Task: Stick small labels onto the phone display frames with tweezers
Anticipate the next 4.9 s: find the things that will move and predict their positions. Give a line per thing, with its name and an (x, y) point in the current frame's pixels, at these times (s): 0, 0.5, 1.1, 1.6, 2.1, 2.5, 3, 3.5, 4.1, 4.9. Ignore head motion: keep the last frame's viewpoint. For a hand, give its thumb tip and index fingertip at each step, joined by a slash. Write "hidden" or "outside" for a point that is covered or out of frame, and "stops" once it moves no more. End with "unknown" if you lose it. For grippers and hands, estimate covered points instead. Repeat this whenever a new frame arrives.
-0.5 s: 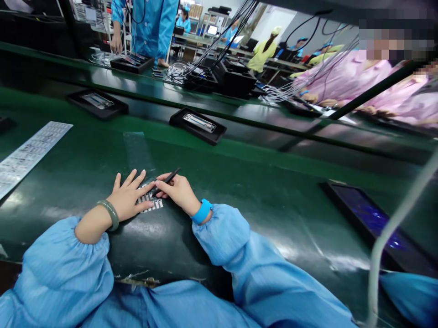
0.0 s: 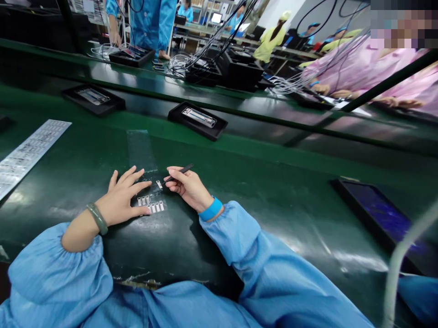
black tweezers: (177, 174) (175, 174) (161, 202) (165, 199) (175, 168) (178, 162) (176, 159) (182, 151) (181, 149) (176, 150)
small white label: (159, 184) (157, 186) (152, 228) (161, 230) (163, 182) (158, 174) (156, 169) (160, 156) stops
left hand: (149, 209)/(150, 184) (143, 208)/(147, 195) (146, 202)/(150, 191) (146, 197)/(149, 189) (150, 204)/(150, 187) (141, 190)/(141, 180) (115, 167)/(114, 165) (114, 161)/(113, 162) (114, 147)/(113, 149) (113, 139)/(113, 142)
right hand: (170, 171)/(167, 169) (168, 171)/(166, 170) (150, 210)/(148, 205) (155, 207)/(150, 205) (168, 166)/(164, 165) (168, 162)/(166, 160) (168, 158)/(167, 157) (170, 151)/(172, 149) (168, 151)/(171, 146) (167, 150)/(169, 148)

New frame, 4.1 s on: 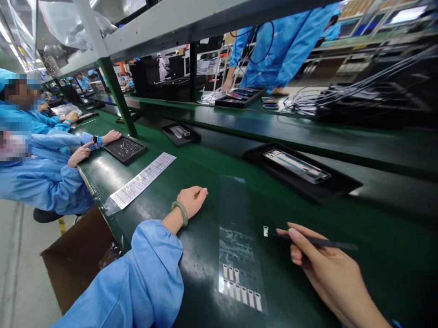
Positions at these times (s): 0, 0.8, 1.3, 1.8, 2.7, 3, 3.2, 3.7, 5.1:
black tweezers: (312, 241) (296, 232) (297, 224) (291, 214) (283, 215) (280, 222) (281, 228) (277, 239) (340, 246)
small white label: (266, 231) (259, 227) (260, 223) (257, 214) (251, 215) (250, 219) (248, 226) (249, 240) (294, 230)
left hand: (206, 193)/(203, 192) (208, 184)/(205, 185) (213, 173)/(210, 178) (208, 169)/(205, 174) (217, 199)/(212, 196) (233, 217)/(228, 215) (241, 226)/(234, 224) (244, 241)/(234, 240) (230, 237)/(243, 236)
right hand: (285, 232)/(287, 224) (280, 226)/(279, 221) (278, 217)/(277, 218) (274, 206)/(273, 206) (269, 208)/(265, 207) (269, 216)/(264, 215) (269, 223)/(263, 220) (259, 234)/(255, 229) (330, 232)/(319, 229)

